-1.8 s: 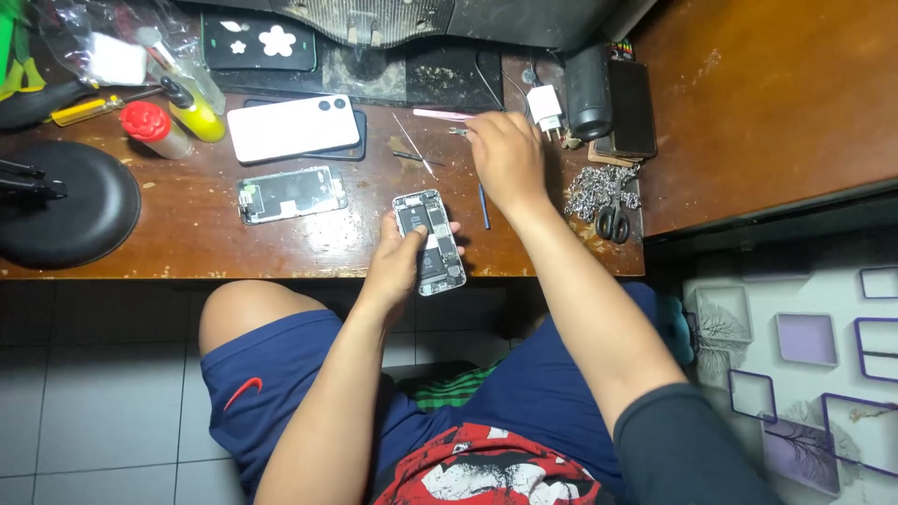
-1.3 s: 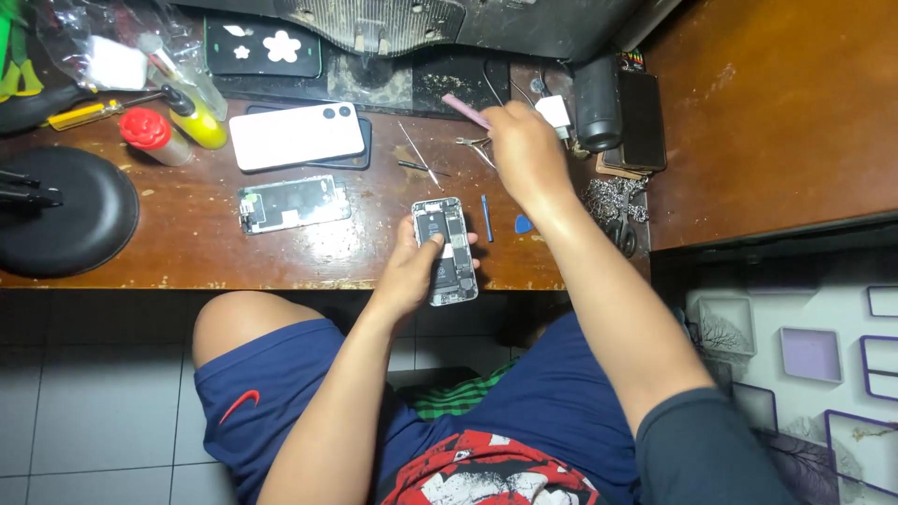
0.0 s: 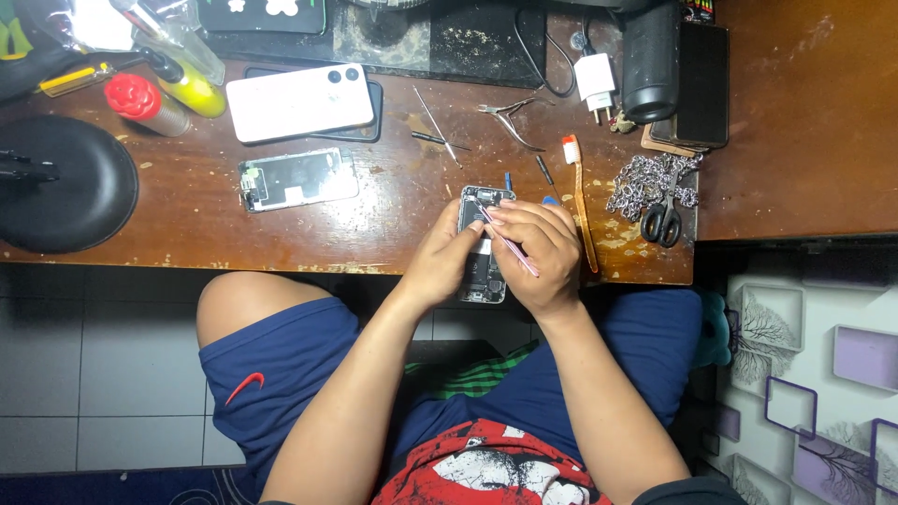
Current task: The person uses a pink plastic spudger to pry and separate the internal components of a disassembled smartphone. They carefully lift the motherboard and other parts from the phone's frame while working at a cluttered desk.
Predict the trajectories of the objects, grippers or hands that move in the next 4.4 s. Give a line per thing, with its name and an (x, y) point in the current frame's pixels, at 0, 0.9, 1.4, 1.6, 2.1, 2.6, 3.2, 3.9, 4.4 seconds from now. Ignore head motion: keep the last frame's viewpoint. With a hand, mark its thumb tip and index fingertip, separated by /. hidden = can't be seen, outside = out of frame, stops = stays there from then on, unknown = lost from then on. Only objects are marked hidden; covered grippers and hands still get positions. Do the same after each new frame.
pink tweezers-like pry tool: (509, 243) (508, 242) (508, 245) (508, 245) (507, 245) (505, 248) (507, 249) (514, 236) (423, 181)
small silver metal bracket: hidden hidden hidden hidden hidden hidden hidden (483, 184) (383, 124)
right hand: (489, 224)/(492, 228) (486, 224)/(491, 228) (487, 224)/(490, 230) (488, 225)/(491, 231) (488, 224)/(490, 231) (489, 225)/(488, 233) (490, 225)/(489, 234) (496, 209)/(495, 217) (399, 166)/(401, 161)

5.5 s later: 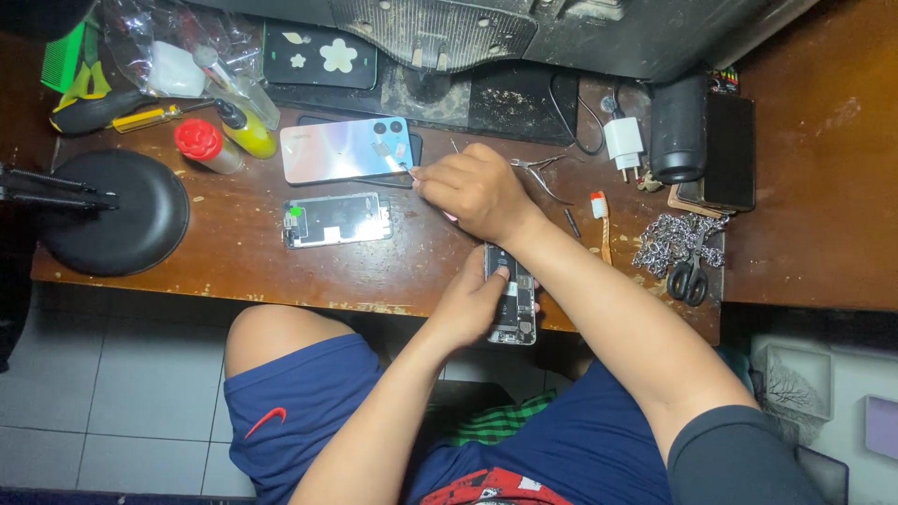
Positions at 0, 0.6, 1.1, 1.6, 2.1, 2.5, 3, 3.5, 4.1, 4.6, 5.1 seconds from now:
opened smartphone frame: (511, 292) (510, 290) (514, 289) (499, 290) (480, 270) (481, 270) (482, 268) (485, 267) (483, 268) (480, 271) (427, 275)
pink tweezers-like pry tool: (438, 201) (442, 198) (462, 204) (529, 197) (563, 200) (564, 200) (554, 195) (548, 190) (549, 193) (546, 209) (445, 194)
left hand: (511, 271)/(510, 259) (521, 275)/(518, 256) (527, 272)/(520, 247) (511, 265)/(509, 244) (477, 254)/(486, 234) (482, 255)/(490, 237) (484, 255)/(494, 238) (494, 253)/(502, 239) (490, 256)/(497, 243) (479, 255)/(484, 240) (426, 255)/(433, 240)
right hand: (415, 187)/(427, 194) (414, 182)/(431, 189) (443, 189)/(451, 193) (515, 186)/(516, 191) (552, 191)/(556, 195) (552, 188)/(558, 194) (547, 182)/(553, 187) (544, 177)/(549, 183) (550, 180)/(547, 187) (530, 182)/(531, 202) (427, 178)/(432, 191)

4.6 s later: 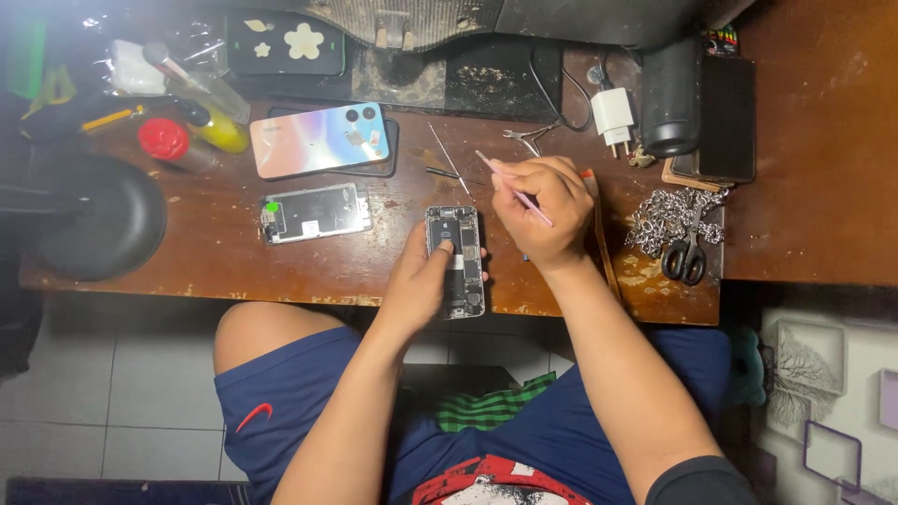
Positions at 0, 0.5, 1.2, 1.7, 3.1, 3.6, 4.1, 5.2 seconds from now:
opened smartphone frame: (456, 262) (402, 269) stops
pink tweezers-like pry tool: (521, 195) (418, 183) (409, 183) (415, 180) (412, 173) (414, 173) (410, 179) (405, 178)
left hand: (453, 247)/(461, 230) (399, 249)/(408, 232) (399, 245)/(407, 229) (402, 243)/(408, 227) (408, 240)/(406, 223) (408, 239)/(404, 222) (404, 241)/(401, 223) (402, 242)/(392, 223)
right hand: (503, 168)/(504, 188) (399, 168)/(404, 181) (390, 168)/(397, 180) (395, 164)/(400, 175) (395, 160)/(403, 167) (398, 160)/(405, 164) (394, 165)/(399, 174) (391, 173)/(387, 172)

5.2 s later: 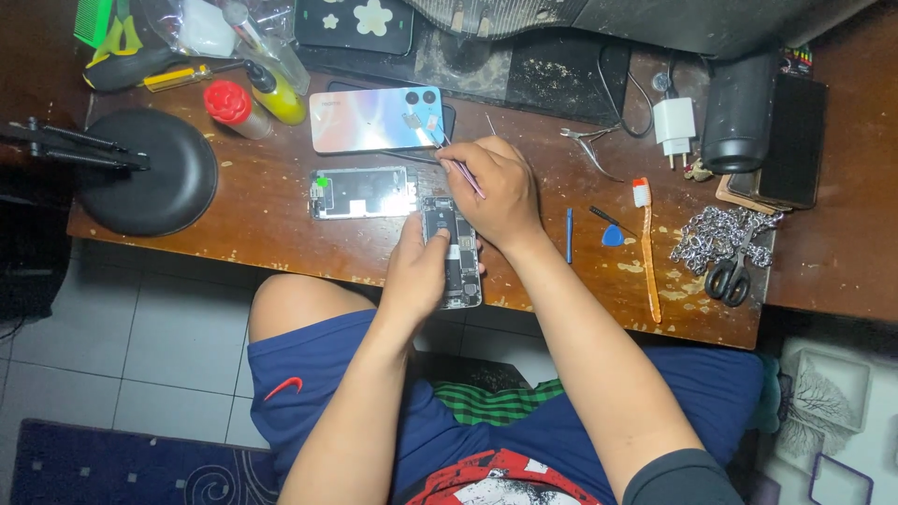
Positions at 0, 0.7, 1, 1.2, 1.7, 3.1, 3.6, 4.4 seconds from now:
left hand: (460, 232)/(445, 211) (459, 233)/(452, 214) (462, 232)/(458, 213) (459, 233)/(452, 216) (460, 233)/(446, 210) (442, 239)/(419, 195) stops
right hand: (448, 160)/(444, 159) (450, 160)/(443, 156) (451, 160)/(441, 153) (452, 159)/(440, 150) (460, 157)/(448, 147) (447, 160)/(437, 152) (438, 180)/(432, 161) (455, 174)/(446, 164)

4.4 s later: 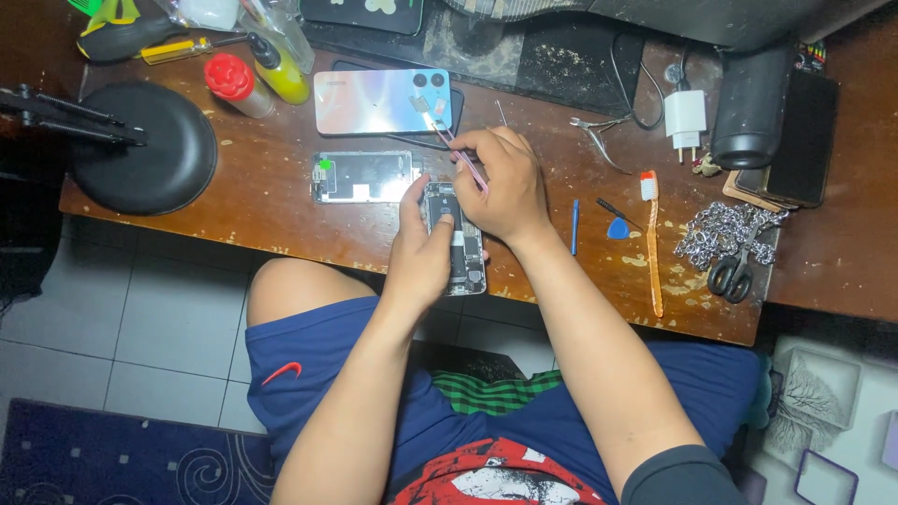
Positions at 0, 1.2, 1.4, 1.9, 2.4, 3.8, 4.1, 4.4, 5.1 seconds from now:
pink tweezers-like pry tool: (464, 160) (490, 132) (495, 122) (494, 118) (483, 115) (495, 117) (495, 115) (498, 116) (505, 111)
left hand: (450, 227)/(426, 181) (465, 225)/(439, 180) (475, 214)/(449, 168) (460, 225)/(437, 181) (455, 225)/(433, 183) (462, 222)/(437, 181) (461, 222)/(438, 181) (459, 220)/(437, 182) (448, 222)/(430, 182)
right hand: (464, 161)/(454, 150) (472, 121)/(474, 116) (478, 112)/(480, 105) (476, 107)/(470, 106) (465, 110)/(459, 110) (474, 111)/(469, 113) (475, 112)/(470, 115) (478, 112)/(475, 115) (487, 109)/(487, 114)

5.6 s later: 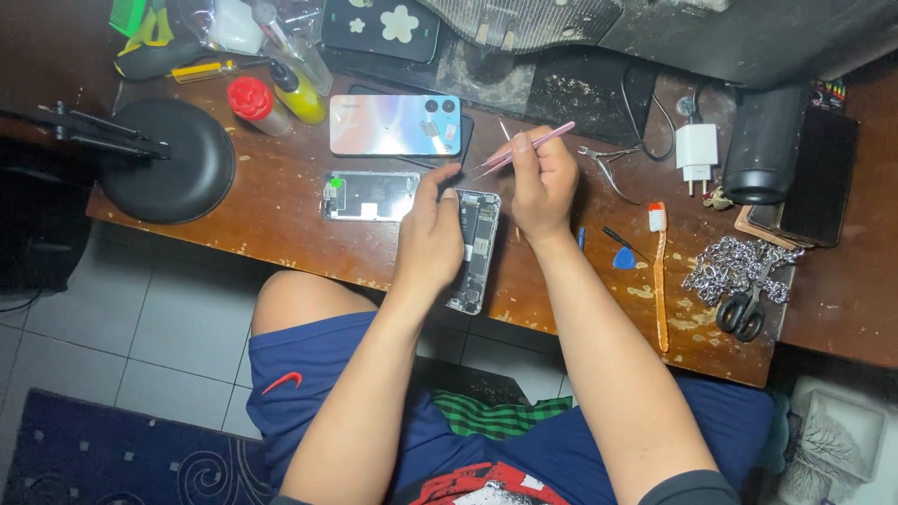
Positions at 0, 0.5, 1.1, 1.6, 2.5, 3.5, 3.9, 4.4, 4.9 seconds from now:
opened smartphone frame: (469, 251) (469, 275) (518, 275) (538, 275) (541, 283) stops
pink tweezers-like pry tool: (530, 146) (554, 140) (655, 245) (665, 263) (643, 281) (663, 277) (661, 284) (657, 283) (639, 263)
left hand: (450, 195)/(459, 167) (460, 224)/(470, 214) (556, 287)/(540, 215) (552, 282)/(559, 227) (597, 272)/(591, 272) (635, 296)/(611, 271) (615, 281)/(603, 275) (625, 290)/(625, 273) (532, 260)/(533, 253)
right hand: (523, 132)/(502, 158) (556, 129)/(533, 143) (668, 239)/(641, 219) (674, 265)/(668, 246) (638, 276)/(641, 269) (665, 283)/(681, 276) (655, 282)/(663, 278) (659, 279)/(662, 267) (648, 265)/(643, 255)

